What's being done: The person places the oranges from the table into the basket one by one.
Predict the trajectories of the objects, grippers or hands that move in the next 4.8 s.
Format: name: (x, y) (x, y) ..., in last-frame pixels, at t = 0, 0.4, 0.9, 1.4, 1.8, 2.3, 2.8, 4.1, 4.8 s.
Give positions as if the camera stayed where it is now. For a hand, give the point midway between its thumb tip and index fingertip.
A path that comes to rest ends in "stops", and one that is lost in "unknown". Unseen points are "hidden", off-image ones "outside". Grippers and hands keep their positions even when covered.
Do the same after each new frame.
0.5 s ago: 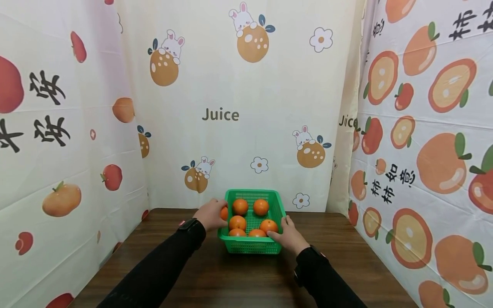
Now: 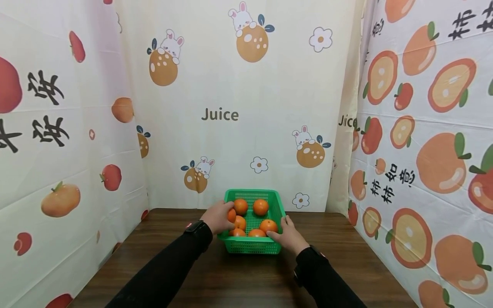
orange: (230, 215) (234, 217) (241, 219) (248, 222) (251, 224) (252, 225) (251, 225) (245, 212) (245, 207)
left hand: (235, 220) (240, 221) (248, 223) (256, 226) (259, 227) (259, 227) (258, 227) (252, 215) (249, 212)

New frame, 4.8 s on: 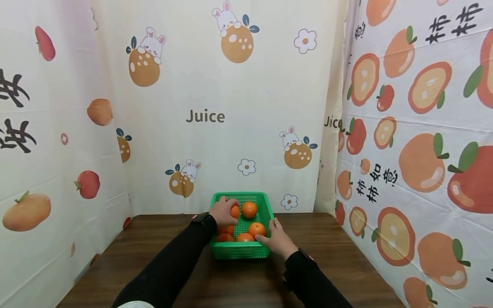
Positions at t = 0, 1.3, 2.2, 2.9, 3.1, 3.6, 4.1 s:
orange: (233, 211) (241, 217) (246, 223) hidden hidden hidden (244, 224)
left hand: (237, 216) (244, 221) (248, 224) stops

